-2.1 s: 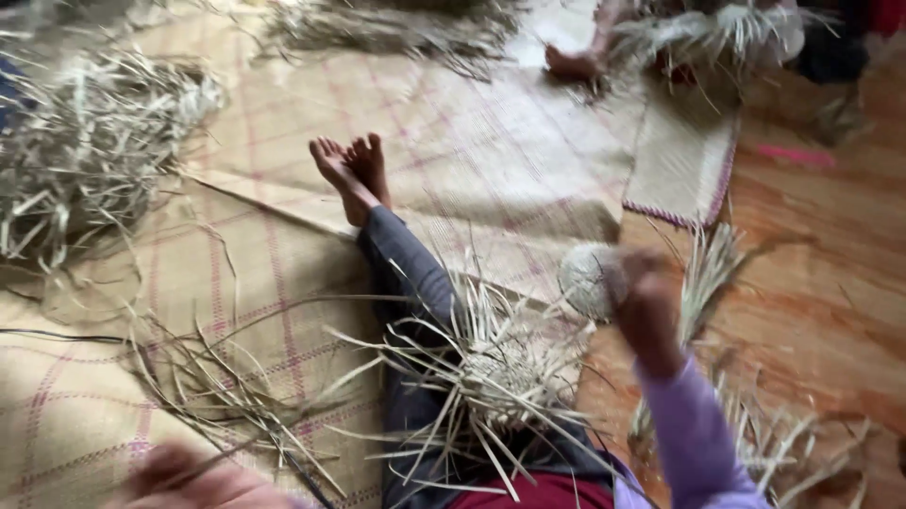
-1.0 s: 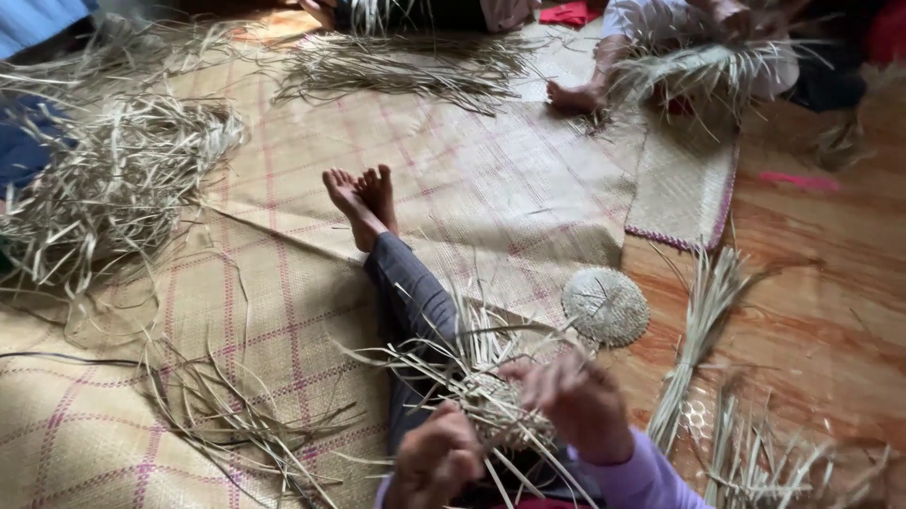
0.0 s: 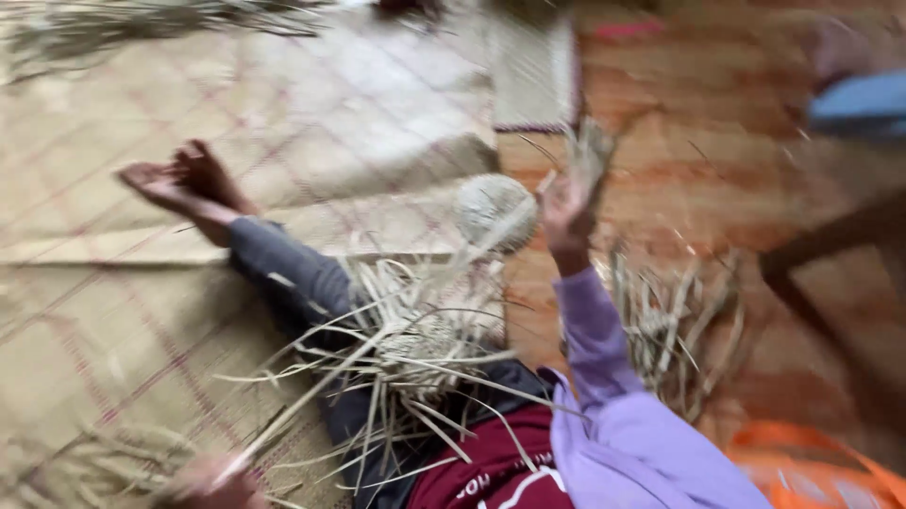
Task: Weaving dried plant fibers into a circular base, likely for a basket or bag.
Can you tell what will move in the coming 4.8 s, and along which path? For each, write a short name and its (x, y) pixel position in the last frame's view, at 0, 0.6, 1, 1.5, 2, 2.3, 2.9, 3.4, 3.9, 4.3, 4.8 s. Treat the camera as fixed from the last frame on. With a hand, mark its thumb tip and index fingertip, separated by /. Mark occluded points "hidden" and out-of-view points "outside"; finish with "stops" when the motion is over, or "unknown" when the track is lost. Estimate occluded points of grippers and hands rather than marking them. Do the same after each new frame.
long dried fiber strip: (389, 328) (425, 332) (429, 335) (444, 285) (133, 458) (215, 436) (375, 392) (325, 377) (294, 380) (339, 383) (339, 383)
right hand: (535, 190)/(553, 183) (438, 343)/(438, 338) (441, 339)/(438, 341) (457, 292)/(458, 293) (488, 173)/(482, 176) (506, 172)/(499, 173) (371, 366)/(378, 367) (461, 142)/(470, 148) (470, 134)/(485, 145) (367, 370)/(351, 367) (396, 212)/(397, 212)

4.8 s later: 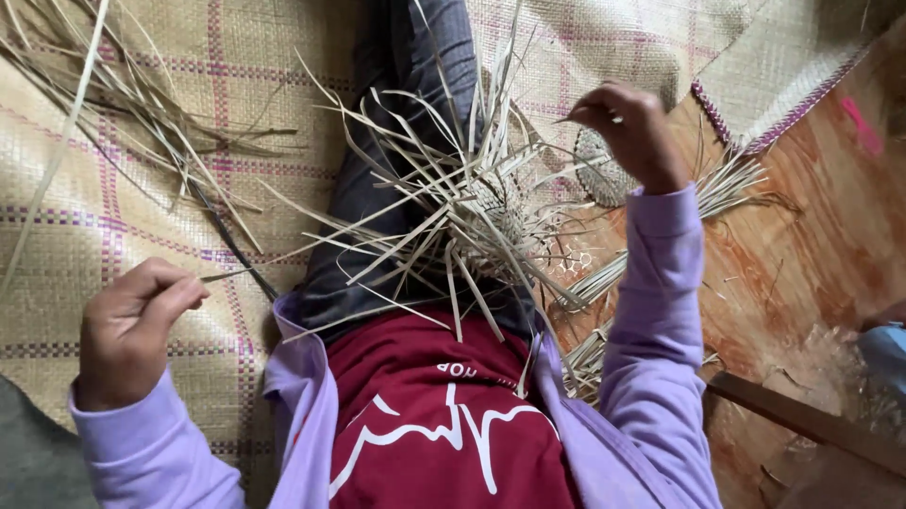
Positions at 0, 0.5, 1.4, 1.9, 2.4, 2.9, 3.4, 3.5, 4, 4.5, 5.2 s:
partly woven fiber base with loose spokes: (493, 219) (493, 219) (465, 223) (476, 235) (499, 222) (526, 227) (484, 233) (461, 239) (437, 256) (435, 260) (440, 250)
long dried fiber strip: (389, 209) (432, 184) (466, 218) (467, 208) hidden hidden hidden hidden hidden hidden hidden
left hand: (184, 290)/(196, 299) (346, 205)/(346, 185) (419, 228)/(415, 229) (413, 238)/(425, 240) (400, 245)/(411, 249) (404, 240)/(413, 246) (409, 241)/(415, 245) (409, 241)/(414, 245) (417, 239)/(422, 241) (426, 241)/(432, 243) (428, 239)/(437, 238)
right hand: (574, 116)/(574, 116) (504, 163)/(510, 165) (522, 208)/(524, 204) (491, 201)/(504, 194) (477, 230)/(487, 205) (460, 301)/(466, 303) (497, 220)/(498, 198) (470, 239)/(464, 203) (486, 256)/(480, 228) (448, 249)/(434, 227) (446, 267)/(443, 263)

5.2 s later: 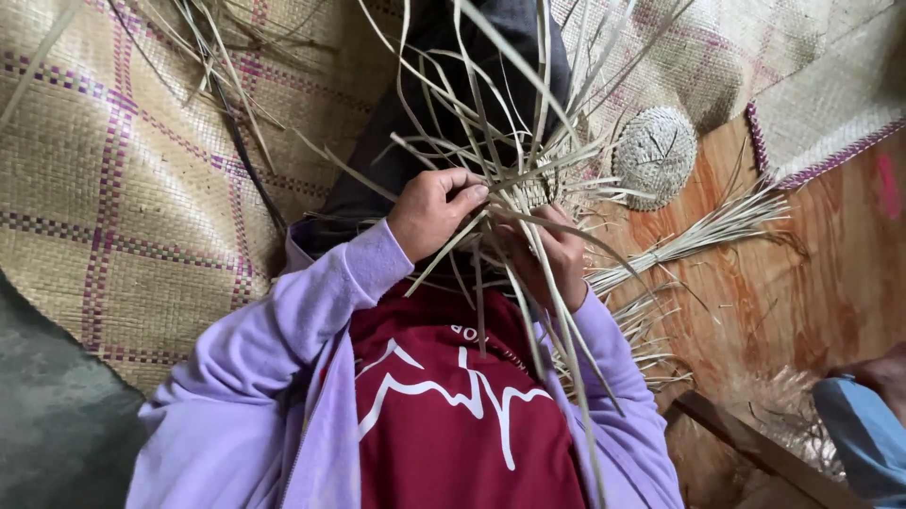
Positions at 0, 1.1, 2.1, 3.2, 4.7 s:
right hand: (498, 227)/(496, 222) (489, 210)/(490, 181) (513, 193)/(528, 169) (516, 223)/(500, 209) (499, 176)/(499, 170)

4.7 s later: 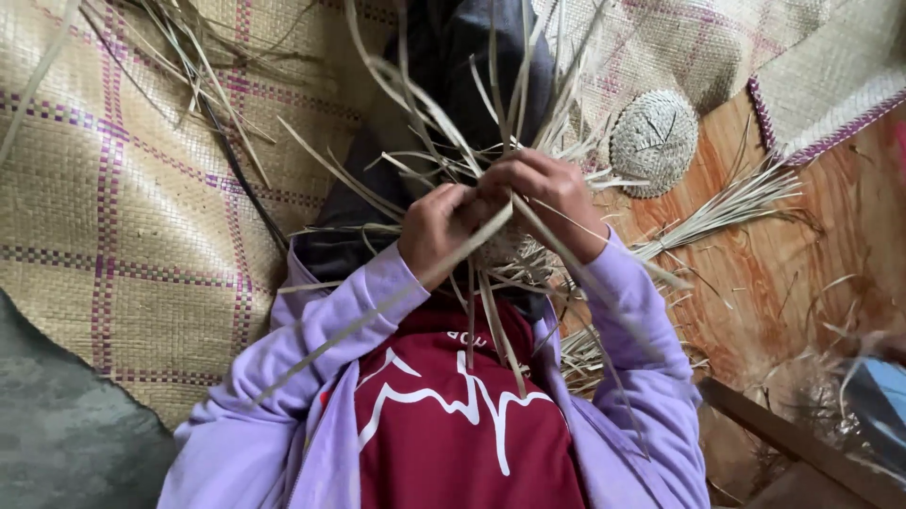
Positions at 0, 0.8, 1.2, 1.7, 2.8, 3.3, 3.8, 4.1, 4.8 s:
partly woven fiber base with loose spokes: (498, 223) (506, 224) (504, 223) (512, 215) (519, 216) (516, 212) (527, 174) (519, 175) (514, 173)
left hand: (478, 203)/(481, 208) (481, 191)/(482, 199) (488, 194)/(486, 188) (489, 198)/(476, 214) (489, 204)/(475, 226) (512, 208)/(502, 210) (540, 197)/(530, 191) (497, 184)/(484, 184) (485, 181)/(486, 172)
right hand: (487, 189)/(487, 184) (498, 209)/(491, 213) (490, 177)/(494, 172) (508, 230)/(500, 226) (507, 236)/(506, 234) (497, 247)/(507, 238) (490, 225)/(495, 228) (463, 245)/(469, 240) (506, 186)/(496, 175)

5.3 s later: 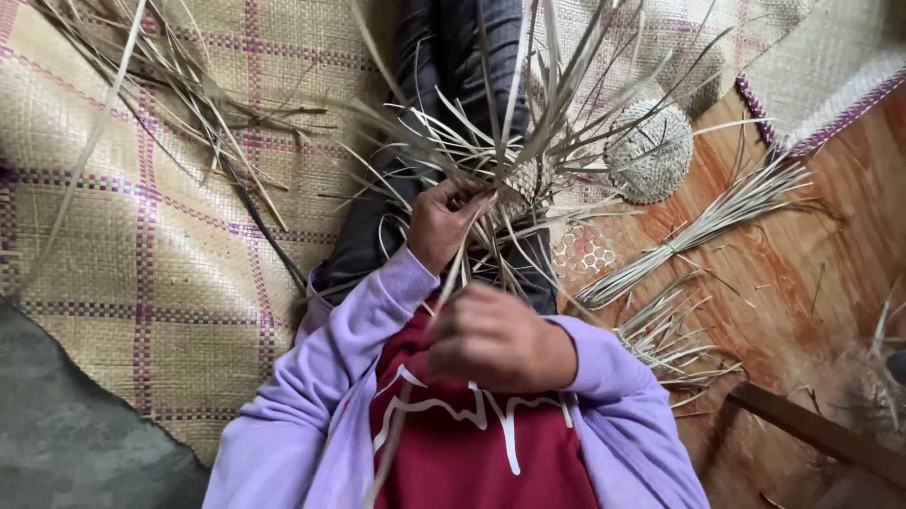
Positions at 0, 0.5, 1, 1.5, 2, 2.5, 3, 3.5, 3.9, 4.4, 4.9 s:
partly woven fiber base with loose spokes: (512, 187) (497, 193) (499, 198) (510, 208) (509, 202) (508, 201) (508, 206) (506, 199) (508, 203) (508, 209) (508, 199)
left hand: (493, 196)/(487, 193) (464, 182)/(470, 202) (480, 213)/(464, 205) (478, 207)/(475, 208) (492, 212)/(491, 207) (485, 211)/(490, 211) (487, 206)/(493, 203) (499, 208)/(497, 205) (493, 206)/(496, 203) (492, 208)/(493, 206) (484, 207)/(486, 203)
right hand: (440, 344)/(431, 338) (472, 231)/(497, 185) (472, 229)/(491, 184) (527, 219)/(529, 195) (495, 211)/(494, 205) (492, 218)/(493, 217) (503, 227)/(498, 226) (493, 190)/(494, 183) (495, 202)/(496, 203) (506, 238)/(497, 234) (500, 187)/(508, 166)

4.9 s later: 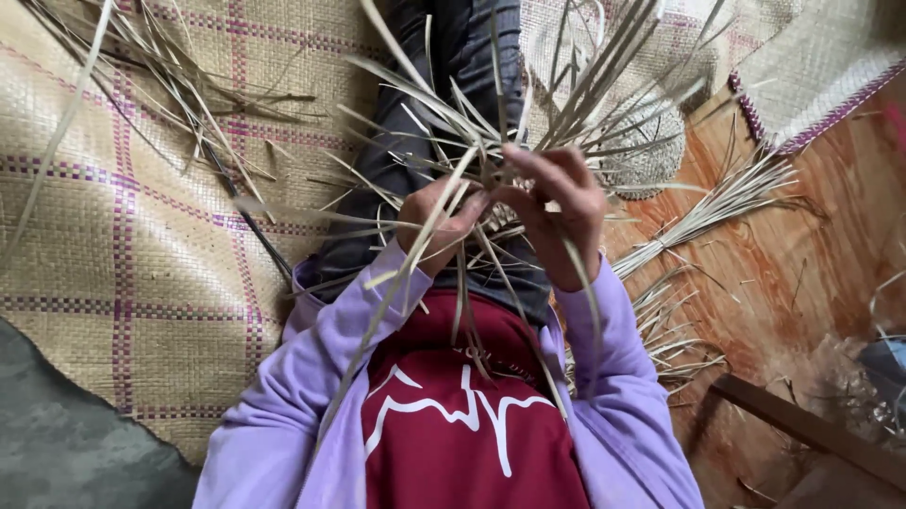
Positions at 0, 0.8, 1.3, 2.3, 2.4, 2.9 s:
left hand: (478, 199)/(480, 195) (488, 200)/(485, 193) stops
right hand: (495, 178)/(503, 157) (501, 186)/(496, 176) (506, 219)/(491, 220) (517, 183)/(509, 184) (517, 186)/(507, 189) (517, 165)/(523, 157)

